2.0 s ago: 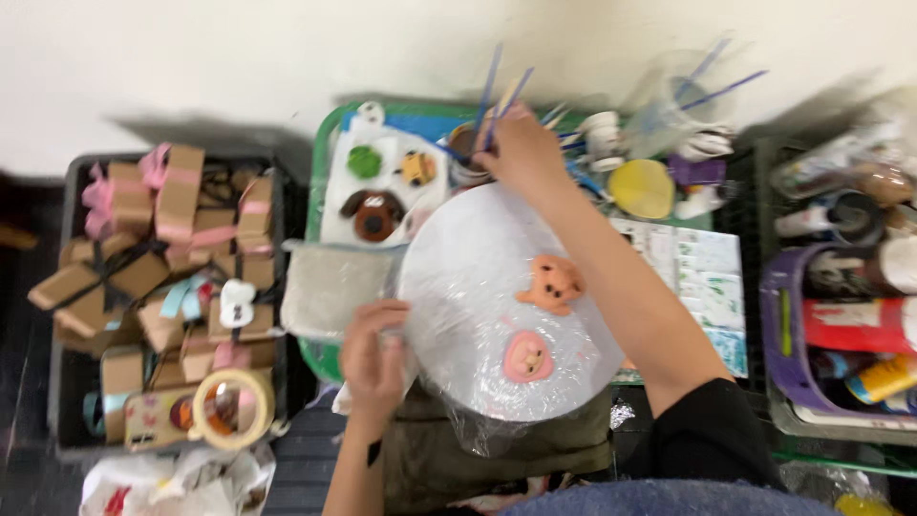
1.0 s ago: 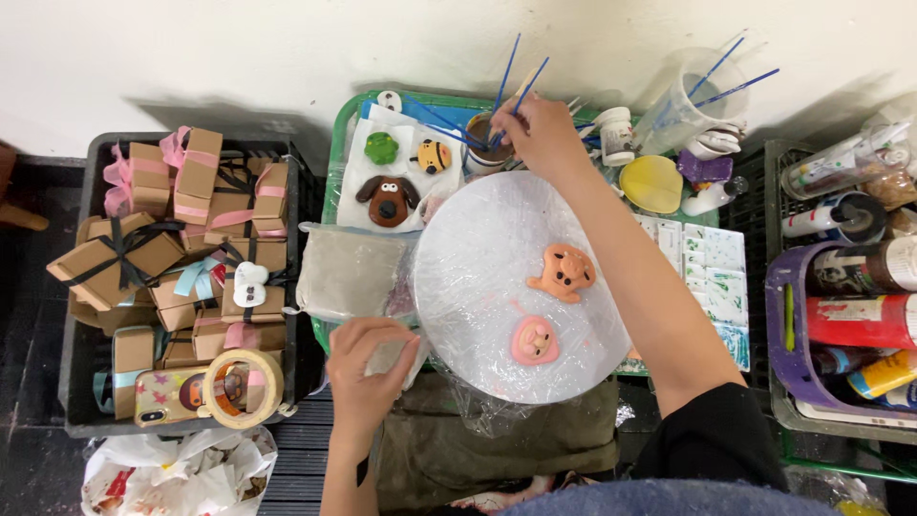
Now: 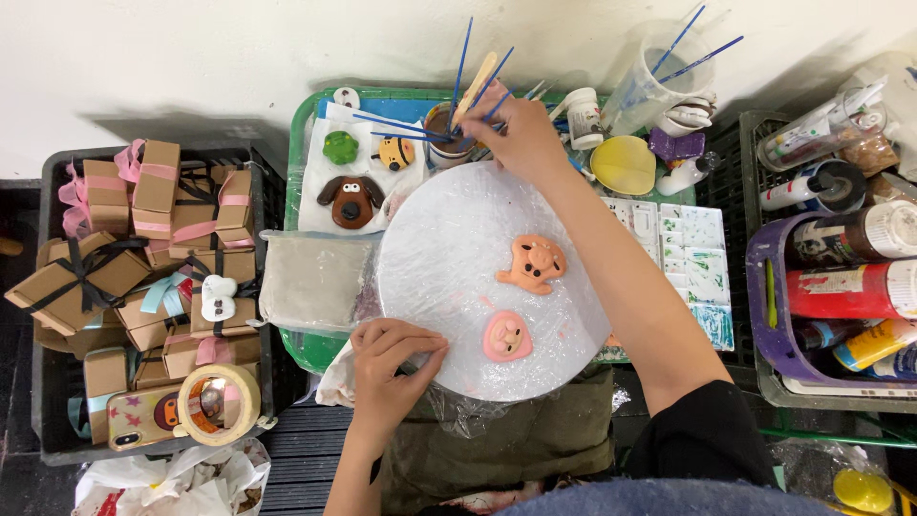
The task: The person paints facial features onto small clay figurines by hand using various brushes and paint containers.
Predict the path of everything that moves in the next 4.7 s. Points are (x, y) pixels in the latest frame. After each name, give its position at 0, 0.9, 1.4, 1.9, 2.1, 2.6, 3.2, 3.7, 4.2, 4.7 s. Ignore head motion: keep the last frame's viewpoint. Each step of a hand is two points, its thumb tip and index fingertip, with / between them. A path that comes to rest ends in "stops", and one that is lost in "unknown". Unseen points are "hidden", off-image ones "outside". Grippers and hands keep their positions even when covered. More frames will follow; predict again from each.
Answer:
thin blue paintbrush: (484, 119) (518, 118) (511, 122) (487, 123) (486, 124) (482, 120) (521, 107) (517, 117) (527, 107) (521, 112)
right hand: (469, 127)/(471, 127) (505, 122)/(511, 121) (504, 128)/(509, 126) (468, 131)/(479, 129) (467, 133)/(480, 130) (467, 135)/(478, 131) (506, 108)/(513, 112) (499, 116)/(510, 121) (513, 105)/(519, 109) (510, 108)/(520, 117)

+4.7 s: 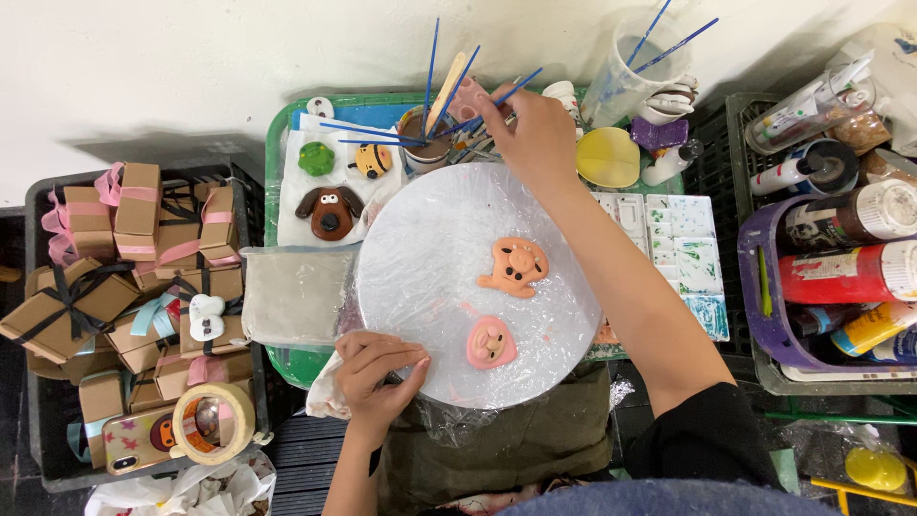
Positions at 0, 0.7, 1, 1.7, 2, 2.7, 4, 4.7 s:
thin blue paintbrush: (490, 107) (482, 98) (478, 94) (495, 104) (494, 107) (504, 86) (486, 89) (499, 100)
right hand: (477, 104)/(490, 112) (432, 130)/(443, 123) (459, 108)/(472, 103) (481, 111)/(488, 107) (480, 111)/(491, 108) (486, 84)/(503, 99) (463, 99)/(475, 103) (490, 98)/(496, 104)

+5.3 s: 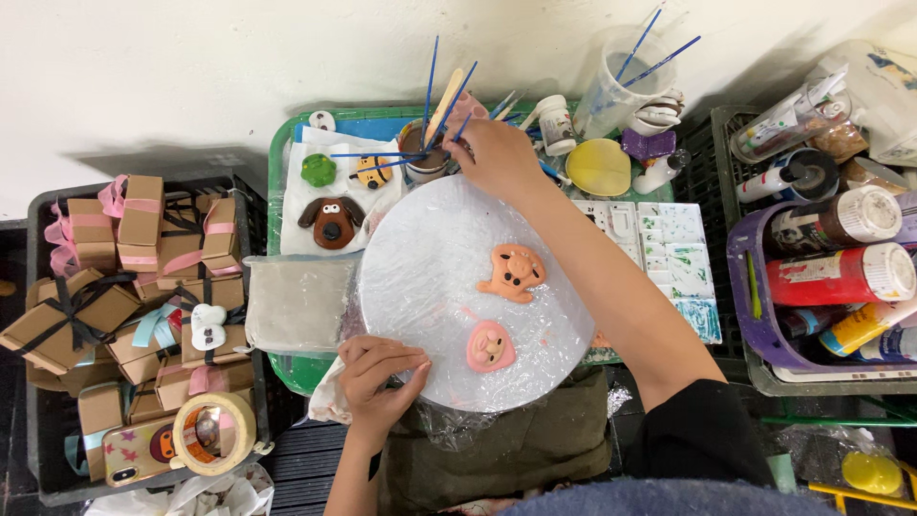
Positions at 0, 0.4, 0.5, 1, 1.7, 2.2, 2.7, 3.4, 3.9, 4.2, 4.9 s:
thin blue paintbrush: (458, 133) (484, 109) (488, 111) (512, 101) (525, 350) (435, 447) (429, 435) (415, 452) (415, 455) (422, 452) (569, 394)
paint-stained white tissue: (327, 396) (327, 396) (327, 396) (327, 396) (327, 396) (344, 386) stops
left hand: (427, 362)/(421, 358) (427, 361)/(421, 357) (427, 361)/(421, 357) (427, 362)/(422, 360) (296, 411)/(268, 391) (339, 418)/(341, 398) (332, 429)/(342, 403) (355, 427)/(354, 403) (362, 418)/(350, 390) (359, 416)/(349, 393) (409, 480)/(403, 482)
right hand: (448, 142)/(452, 138) (482, 114)/(480, 115) (488, 113)/(485, 115) (510, 97)/(502, 103) (512, 358)/(516, 350) (421, 444)/(418, 436) (415, 434)/(411, 424) (403, 446)/(401, 443) (408, 455)/(406, 450) (417, 453)/(417, 447) (581, 390)/(571, 394)

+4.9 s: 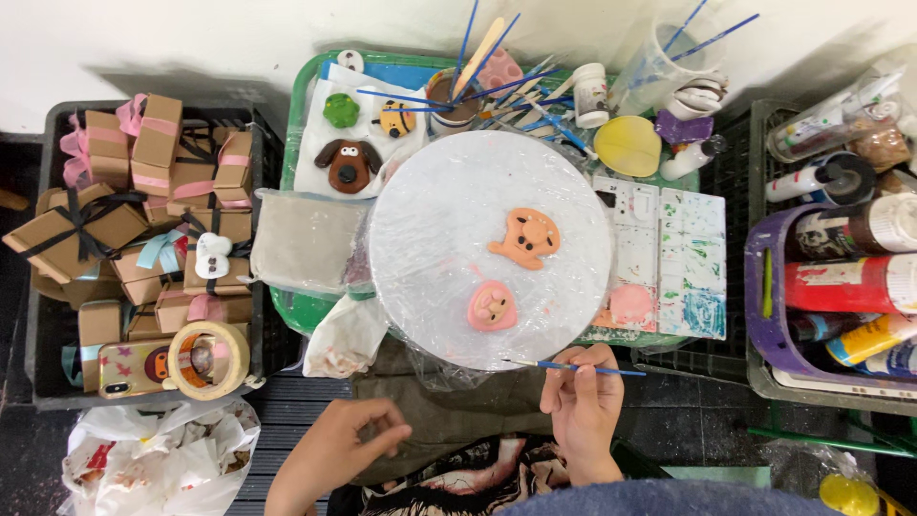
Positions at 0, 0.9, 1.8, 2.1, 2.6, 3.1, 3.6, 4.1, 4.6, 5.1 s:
thin blue paintbrush: (575, 367) (698, 344) (690, 336) (692, 329) (691, 326) (701, 330) (700, 328) (692, 330) (709, 352) (705, 346)
pink clay face figurine: (491, 305) (498, 309) (505, 308) stops
left hand: (404, 429)/(398, 430) (523, 334)/(501, 276) (526, 338)/(515, 277) stops
right hand: (588, 365)/(577, 367) (679, 330)/(681, 334) (675, 323)/(675, 326) (674, 314)/(675, 317) (670, 309)/(671, 314) (685, 312)/(685, 316) (681, 310)/(680, 310) (678, 317)/(675, 312) (684, 328)/(682, 320) (684, 331)/(680, 329)

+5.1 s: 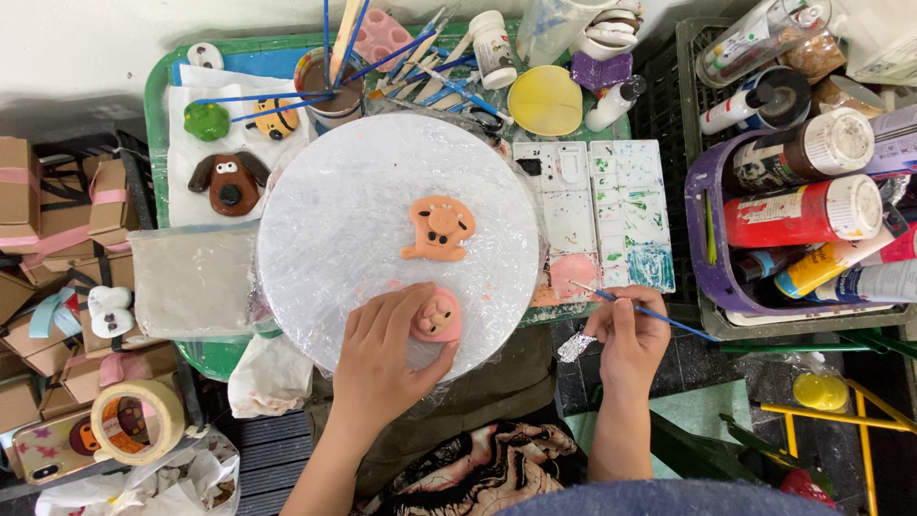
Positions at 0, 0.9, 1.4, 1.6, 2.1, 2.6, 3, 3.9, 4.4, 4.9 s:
thin blue paintbrush: (645, 311) (554, 316) (549, 313) (552, 313) (554, 314) (556, 314) (557, 314) (558, 312) (559, 312) (606, 314)
left hand: (448, 344)/(426, 290) (446, 345)/(425, 291) (444, 344)/(423, 290) (445, 344)/(423, 290) (446, 344)/(424, 290) (446, 344)/(424, 290) (445, 343)/(424, 290) (444, 342)/(423, 288) (444, 343)/(423, 290) (442, 355)/(427, 308)
right hand: (623, 298)/(619, 296) (512, 311)/(513, 309) (510, 310)/(510, 306) (510, 308)/(510, 305) (513, 309)/(512, 307) (515, 309)/(515, 306) (516, 309)/(517, 307) (516, 307)/(518, 304) (520, 304)/(520, 303) (583, 301)/(583, 299)

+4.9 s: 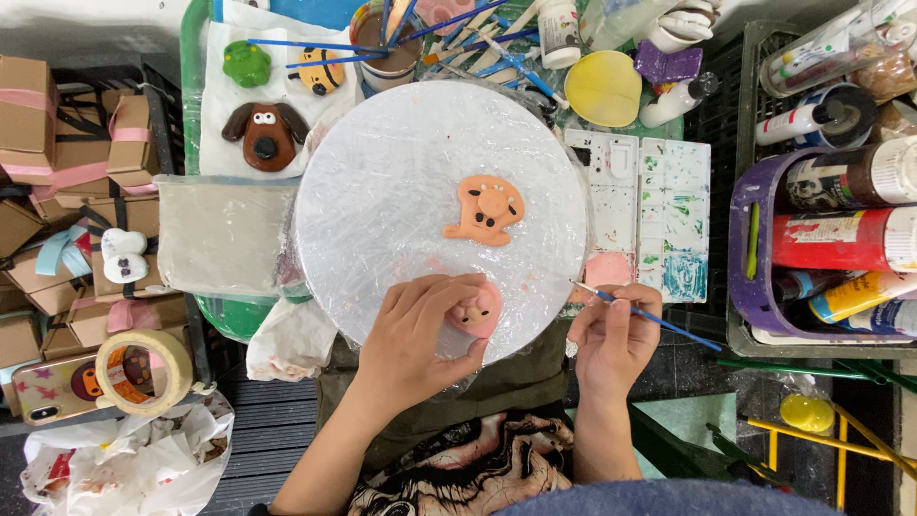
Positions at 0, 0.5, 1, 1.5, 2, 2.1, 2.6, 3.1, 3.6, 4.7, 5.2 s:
thin blue paintbrush: (645, 315) (733, 311) (702, 291) (697, 287) (691, 281) (696, 283) (619, 328) (594, 333) (596, 331) (602, 324) (600, 322)
right hand: (621, 300)/(622, 297) (696, 283)/(695, 290) (664, 272)/(663, 281) (659, 266)/(661, 276) (652, 263)/(653, 271) (656, 262)/(656, 271) (579, 310)/(570, 315) (546, 313)/(538, 319) (548, 311)/(540, 315) (556, 304)/(547, 312) (549, 303)/(542, 313)

